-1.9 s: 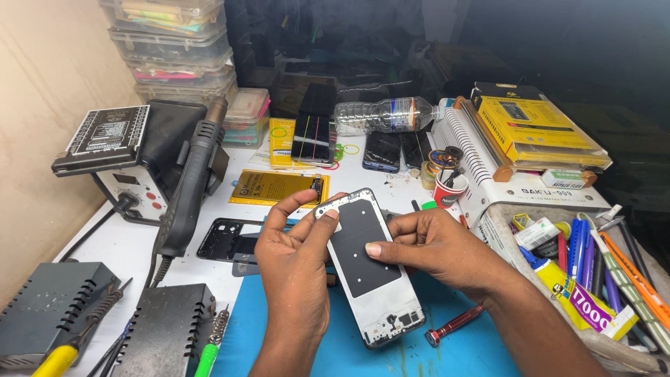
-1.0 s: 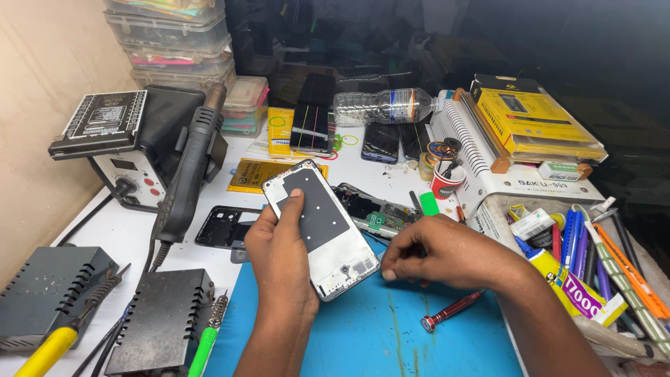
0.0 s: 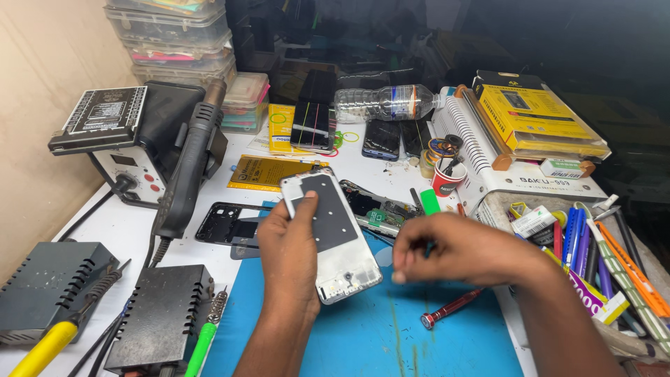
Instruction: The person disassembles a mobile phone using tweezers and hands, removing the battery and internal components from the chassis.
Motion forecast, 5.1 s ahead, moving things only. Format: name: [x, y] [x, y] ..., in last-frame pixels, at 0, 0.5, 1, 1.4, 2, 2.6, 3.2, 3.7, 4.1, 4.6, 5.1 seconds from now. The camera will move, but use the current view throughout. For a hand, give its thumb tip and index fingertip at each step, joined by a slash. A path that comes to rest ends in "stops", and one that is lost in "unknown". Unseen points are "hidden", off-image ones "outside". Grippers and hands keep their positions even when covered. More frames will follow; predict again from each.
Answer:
silver phone chassis with black pad: [331, 237] [371, 255] [377, 254] [377, 254] [376, 254] [382, 256] [380, 252] [375, 249] stops
left hand: [310, 196]/[326, 197] [356, 211]/[375, 217] [369, 224]/[377, 215] [365, 218]/[378, 216] [351, 199]/[374, 217] [352, 190]/[326, 187] [379, 218]/[385, 224] [377, 218]/[382, 221] [375, 219]/[379, 220] stops
right hand: [397, 281]/[400, 272] [381, 229]/[378, 225] [386, 224]/[379, 220] [392, 211]/[383, 207] [379, 232]/[377, 224] [393, 214]/[391, 216] [397, 209]/[397, 211] [392, 206]/[389, 206] [389, 218]/[387, 215] [387, 215]/[387, 212] [389, 212]/[389, 209]

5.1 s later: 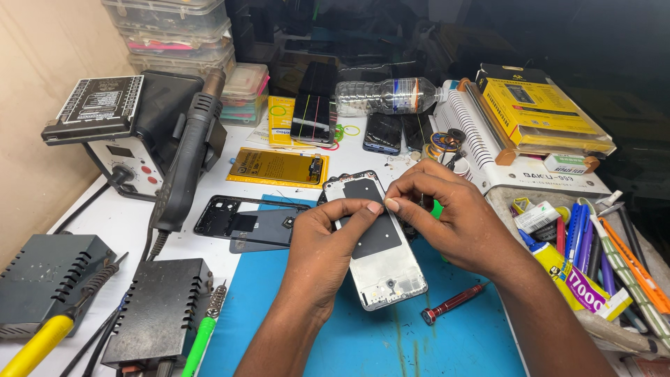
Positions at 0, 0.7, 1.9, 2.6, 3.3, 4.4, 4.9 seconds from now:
left hand: [377, 209]/[381, 210] [376, 209]/[382, 211] [371, 205]/[375, 209] [373, 207]/[375, 210] [377, 209]/[380, 212] [374, 206]/[380, 210] [362, 195]/[378, 200]
right hand: [391, 206]/[390, 204] [389, 211]/[388, 207] [394, 215]/[389, 202] [391, 215]/[387, 199] [389, 223]/[382, 201] [395, 215]/[389, 197] [397, 204]/[395, 201]

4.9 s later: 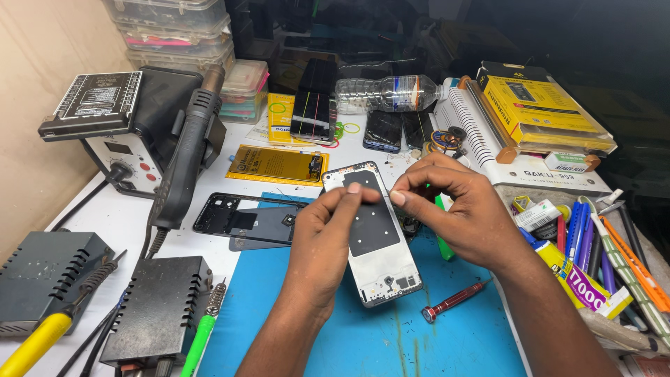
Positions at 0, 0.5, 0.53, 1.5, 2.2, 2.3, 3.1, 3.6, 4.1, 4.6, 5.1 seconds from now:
silver phone chassis with black pad: [372, 234] [385, 249] [385, 249] [390, 256] [389, 256] [389, 257] [384, 265] [380, 265] stops
left hand: [362, 192]/[378, 197] [370, 205]/[366, 183] [370, 203]/[367, 184] [373, 200]/[381, 196] [372, 198]/[380, 195] [370, 197]/[379, 197] [368, 195]/[377, 211] stops
right hand: [397, 201]/[395, 198] [397, 187]/[399, 177] [397, 187]/[399, 177] [384, 197]/[387, 184] [384, 197]/[387, 185] [384, 197]/[387, 185] [381, 205]/[383, 192] [399, 179]/[394, 176] [386, 194]/[381, 196] stops

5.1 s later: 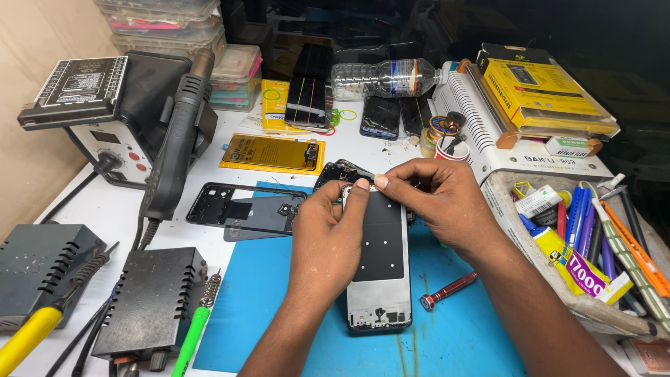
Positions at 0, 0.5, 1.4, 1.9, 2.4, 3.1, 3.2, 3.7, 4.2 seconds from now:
silver phone chassis with black pad: [376, 257] [369, 257] [370, 259] [377, 262] [375, 260] [376, 253] [378, 254] [401, 244] [407, 239]
left hand: [364, 184]/[371, 204] [361, 183]/[366, 204] [361, 185]/[366, 202] [348, 181]/[365, 205] [361, 190]/[369, 197] [371, 194]/[366, 197] [372, 198]/[367, 199] [379, 197]/[378, 186] [370, 192]/[374, 196]
right hand: [383, 185]/[378, 187] [380, 187]/[376, 187] [377, 188]/[376, 187] [381, 185]/[379, 189] [379, 187]/[380, 188] [384, 195]/[381, 195] [385, 197]/[384, 197] [390, 197]/[400, 192] [388, 198]/[400, 191]

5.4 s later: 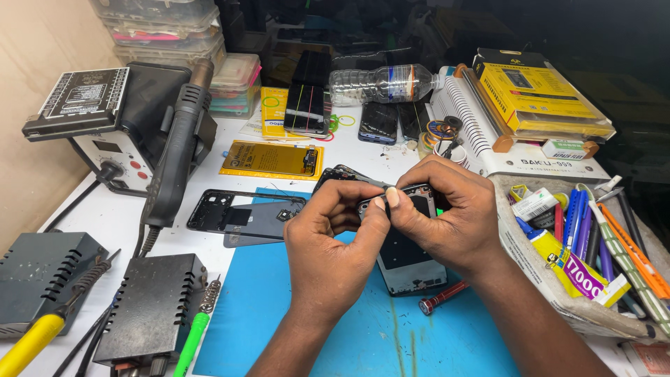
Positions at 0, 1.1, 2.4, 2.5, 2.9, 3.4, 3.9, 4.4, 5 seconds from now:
left hand: [380, 203]/[378, 194] [381, 203]/[378, 199] [381, 204]/[382, 202] [384, 206]/[385, 213] [381, 203]/[385, 211] [379, 202]/[384, 209] [381, 200]/[385, 204] [385, 202]/[391, 205] [378, 200]/[381, 207]
right hand: [389, 198]/[399, 193] [391, 198]/[397, 193] [398, 180]/[396, 183] [398, 177]/[395, 182] [396, 173]/[391, 188] [416, 155]/[392, 185] [405, 166]/[391, 190] [394, 174]/[393, 189] [398, 166]/[380, 187]

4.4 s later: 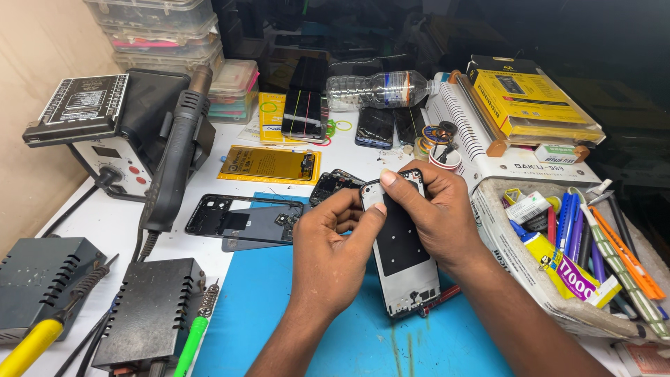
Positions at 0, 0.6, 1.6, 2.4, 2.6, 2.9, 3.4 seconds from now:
silver phone chassis with black pad: [401, 245] [398, 249] [371, 217] [375, 205] [370, 201] [368, 200] [392, 207]
left hand: [380, 206]/[386, 209] [373, 204]/[377, 212] [331, 178]/[342, 188] [309, 135]/[399, 150] [303, 135]/[388, 148] [307, 148]/[386, 151] [356, 201]/[414, 165]
right hand: [389, 179]/[388, 194] [393, 171]/[376, 192] [380, 186]/[364, 212] [388, 176]/[366, 198] [397, 172]/[370, 192] [443, 150]/[413, 171] [453, 145]/[423, 163]

